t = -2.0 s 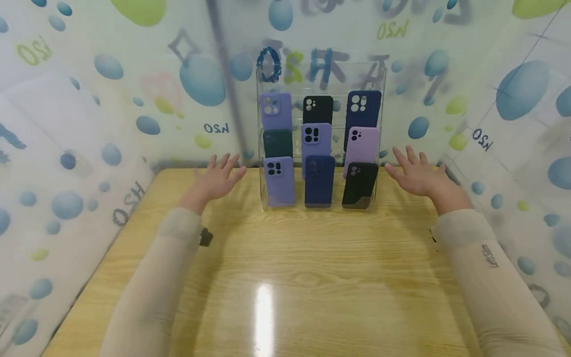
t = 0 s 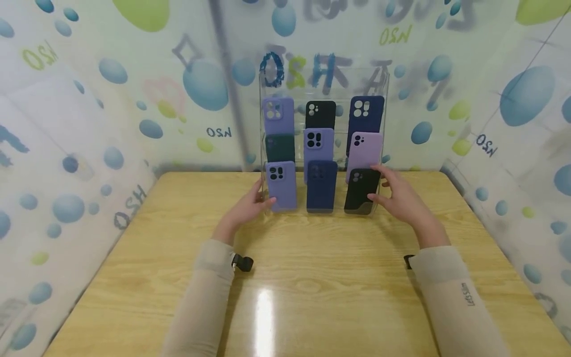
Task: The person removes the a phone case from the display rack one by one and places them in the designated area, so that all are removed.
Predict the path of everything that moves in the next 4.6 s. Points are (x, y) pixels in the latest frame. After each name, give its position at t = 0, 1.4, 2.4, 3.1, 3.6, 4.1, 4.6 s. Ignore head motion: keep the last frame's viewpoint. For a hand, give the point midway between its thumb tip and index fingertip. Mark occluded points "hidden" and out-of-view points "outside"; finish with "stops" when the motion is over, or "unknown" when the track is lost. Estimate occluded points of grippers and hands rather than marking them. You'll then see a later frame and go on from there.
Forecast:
black phone case: (361, 191) (359, 193) (366, 175) (348, 185) (311, 211) (293, 228) (292, 244)
right hand: (366, 180) (365, 180) (379, 165) (360, 169) (321, 190) (301, 205) (294, 219)

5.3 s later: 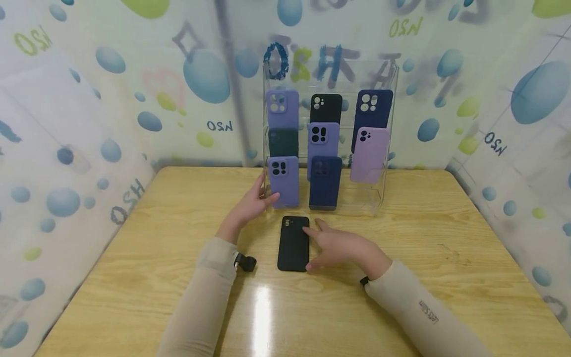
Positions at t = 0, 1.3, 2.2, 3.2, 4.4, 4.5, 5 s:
black phone case: (294, 243) (281, 238) stops
navy blue phone case: (325, 182) (325, 182) (325, 182) (321, 185) (329, 201) (330, 207) (326, 242)
left hand: (267, 180) (268, 179) (267, 180) (266, 180) (263, 170) stops
right hand: (299, 245) (286, 245) (318, 173) (328, 171) (334, 180) (334, 186) (328, 218)

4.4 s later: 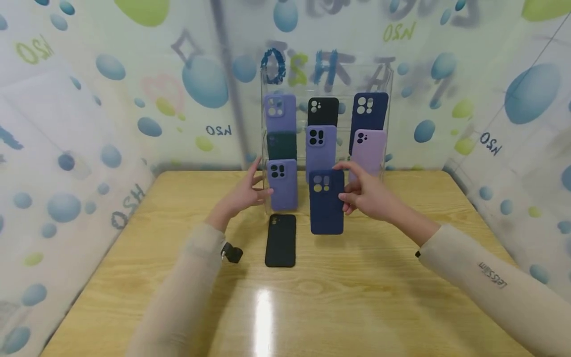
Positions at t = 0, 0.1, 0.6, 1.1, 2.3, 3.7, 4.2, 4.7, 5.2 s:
black phone case: (281, 240) (281, 240) (281, 240) (281, 240) (281, 240) (260, 242) stops
navy blue phone case: (327, 202) (327, 208) (325, 243) (320, 248) (310, 244) (290, 245) stops
right hand: (332, 182) (332, 187) (327, 220) (322, 224) (311, 233) (291, 219) (285, 180) stops

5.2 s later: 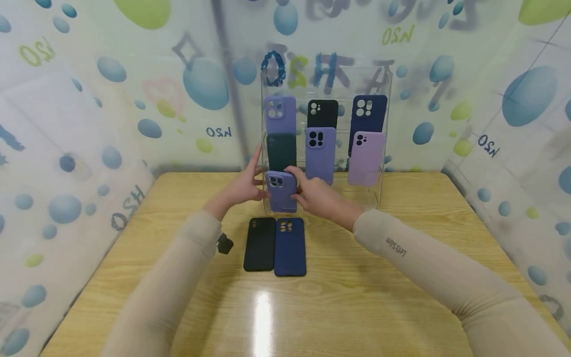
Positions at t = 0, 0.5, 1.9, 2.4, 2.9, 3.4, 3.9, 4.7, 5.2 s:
lavender phone case: (282, 191) (291, 179) (319, 195) (320, 215) (320, 233) (326, 246) (323, 248) (319, 247) (311, 247)
left hand: (261, 169) (260, 168) (263, 172) (261, 173) (263, 177) (264, 179) stops
right hand: (284, 183) (294, 166) (322, 179) (320, 199) (318, 213) (326, 225) (322, 232) (317, 247) (311, 248)

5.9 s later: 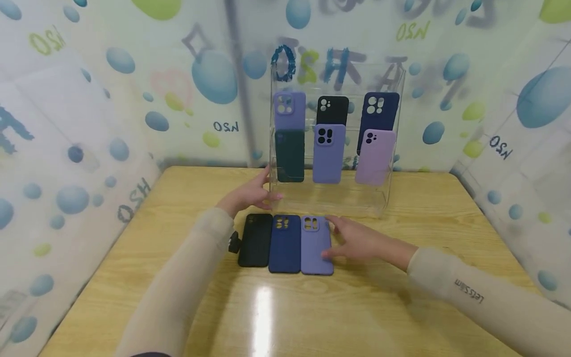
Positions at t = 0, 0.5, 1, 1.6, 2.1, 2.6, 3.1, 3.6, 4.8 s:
lavender phone case: (328, 154) (328, 154) (328, 154) (328, 154) (329, 156) (330, 156) (329, 156) (327, 152) (342, 138)
right hand: (319, 232) (336, 182) (341, 142) (330, 138) (334, 142) (334, 141) (333, 142) (332, 139) (352, 124)

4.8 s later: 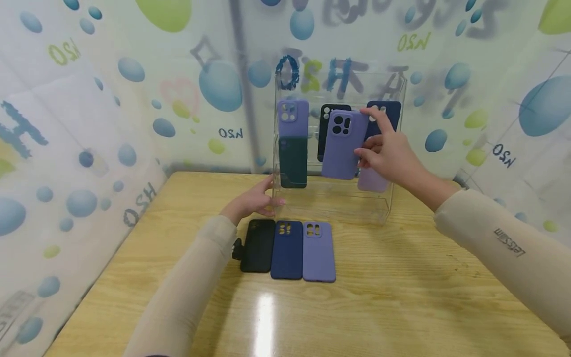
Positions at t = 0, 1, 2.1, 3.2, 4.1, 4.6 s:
lavender phone case: (344, 145) (341, 188) (349, 241) (349, 251) (341, 254) (340, 255)
right hand: (353, 131) (348, 174) (352, 221) (352, 237) (346, 242) (346, 242)

